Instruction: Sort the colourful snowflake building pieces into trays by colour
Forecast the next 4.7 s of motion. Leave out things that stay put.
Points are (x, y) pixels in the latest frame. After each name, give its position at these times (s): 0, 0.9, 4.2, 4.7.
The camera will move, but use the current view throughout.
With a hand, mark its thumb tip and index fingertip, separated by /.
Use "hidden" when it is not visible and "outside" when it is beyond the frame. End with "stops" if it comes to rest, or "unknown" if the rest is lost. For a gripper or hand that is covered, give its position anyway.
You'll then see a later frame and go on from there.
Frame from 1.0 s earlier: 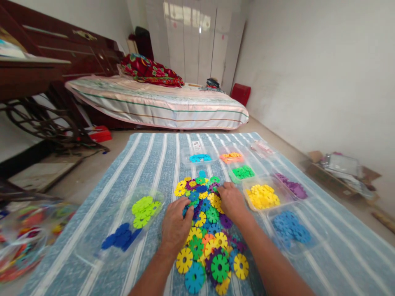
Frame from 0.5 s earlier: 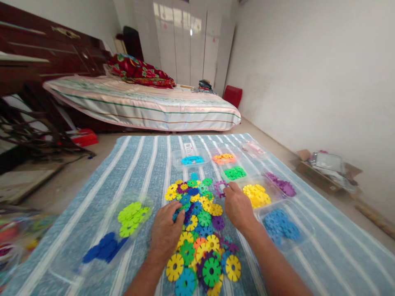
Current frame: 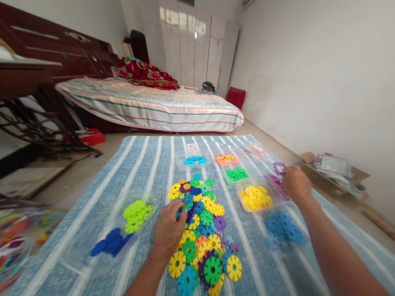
right hand: (287, 176)/(282, 177) (202, 210)/(203, 209) (210, 224)/(211, 221) (215, 216)/(215, 221)

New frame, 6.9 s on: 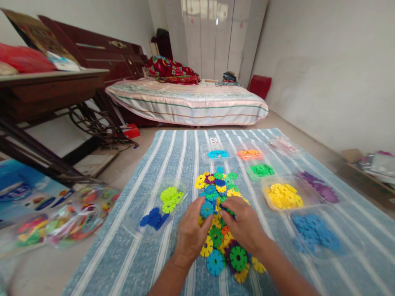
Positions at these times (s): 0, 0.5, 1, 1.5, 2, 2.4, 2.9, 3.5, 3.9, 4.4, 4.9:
green snowflake piece: (229, 211) (228, 189) (217, 179) hidden hidden hidden hidden hidden hidden hidden hidden
blue snowflake piece: hidden hidden hidden (210, 190) (268, 190) (300, 227) hidden hidden hidden hidden hidden
right hand: (223, 210)/(221, 213) (221, 186)/(221, 192) (211, 179)/(212, 180) (210, 192)/(210, 194) (270, 192)/(269, 192) (285, 225)/(285, 217) (212, 204)/(210, 198) (213, 196)/(209, 200) (226, 185)/(222, 190) (219, 194)/(218, 190) (211, 196)/(211, 199)

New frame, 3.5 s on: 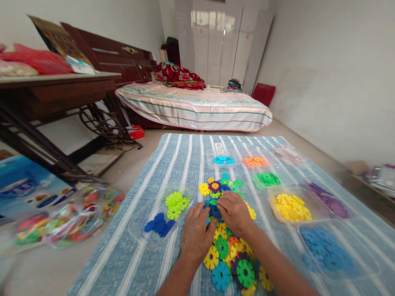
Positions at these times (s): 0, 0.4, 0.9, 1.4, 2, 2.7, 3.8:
right hand: (220, 203)/(216, 207) (234, 193)/(230, 198) (226, 201)/(225, 196) (217, 202)/(217, 205) (209, 192)/(212, 193) (213, 185)/(213, 193) (227, 205)/(227, 209)

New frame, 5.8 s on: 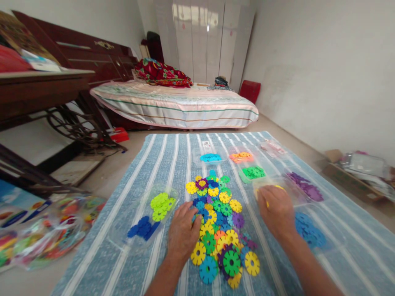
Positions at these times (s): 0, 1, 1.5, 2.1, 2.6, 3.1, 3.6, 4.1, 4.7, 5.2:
yellow snowflake piece: (225, 197) (225, 197) (224, 196) (224, 197) (267, 197) hidden hidden hidden hidden hidden
yellow snowflake piece: hidden hidden hidden hidden (223, 197) (222, 197) (224, 199) (269, 194) hidden hidden
right hand: (259, 195)/(256, 194) (261, 191)/(257, 195) (225, 199)/(225, 199) (227, 196)/(226, 202) (259, 188)/(257, 190) (221, 198)/(223, 202) (225, 198)/(226, 205) (261, 186)/(259, 190) (230, 210)/(229, 207) (228, 208)/(227, 212)

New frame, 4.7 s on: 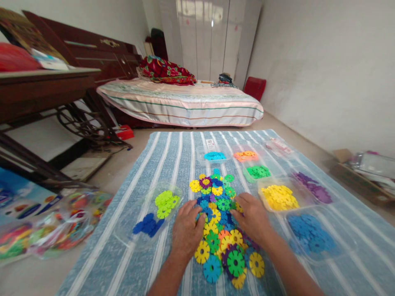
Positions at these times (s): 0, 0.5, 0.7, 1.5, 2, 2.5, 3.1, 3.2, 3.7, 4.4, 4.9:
green snowflake piece: (231, 205) (231, 205) (243, 188) hidden hidden hidden hidden hidden hidden hidden hidden
green snowflake piece: (223, 204) (223, 204) (223, 204) (223, 204) (223, 204) (234, 201) (253, 168) hidden hidden hidden hidden
green snowflake piece: hidden hidden hidden hidden hidden hidden (218, 201) (218, 201) (218, 202) (229, 199) (261, 172)
right hand: (233, 210)/(233, 206) (231, 207)/(231, 211) (243, 187)/(243, 189) (221, 209)/(223, 205) (224, 208)/(225, 206) (227, 198)/(227, 207) (256, 164)/(254, 165) (251, 169)/(250, 169) (219, 207)/(217, 204) (228, 199)/(224, 204) (256, 171)/(252, 170)

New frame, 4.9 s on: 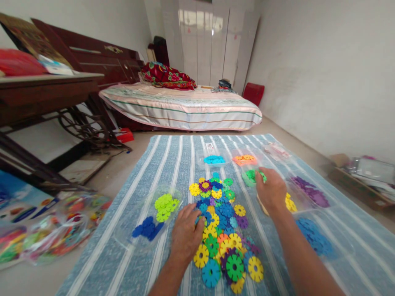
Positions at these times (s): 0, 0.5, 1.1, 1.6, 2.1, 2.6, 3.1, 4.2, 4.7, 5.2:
large green snowflake piece: (235, 266) (235, 266) (235, 266) (235, 266) (235, 266) (238, 262) (278, 238) (309, 232) stops
large purple snowflake piece: hidden hidden hidden (229, 258) (229, 258) (229, 258) (229, 258) (245, 222) (297, 183) hidden
blue snowflake piece: (227, 210) (230, 212) (241, 212) hidden hidden hidden hidden hidden hidden hidden
right hand: (255, 175)/(251, 174) (229, 216)/(229, 213) (242, 205)/(237, 207) (275, 229)/(271, 227) (244, 254)/(240, 244) (241, 267)/(236, 249) (283, 243)/(281, 244) (248, 230)/(240, 222) (294, 188)/(291, 182) (240, 227)/(235, 222)

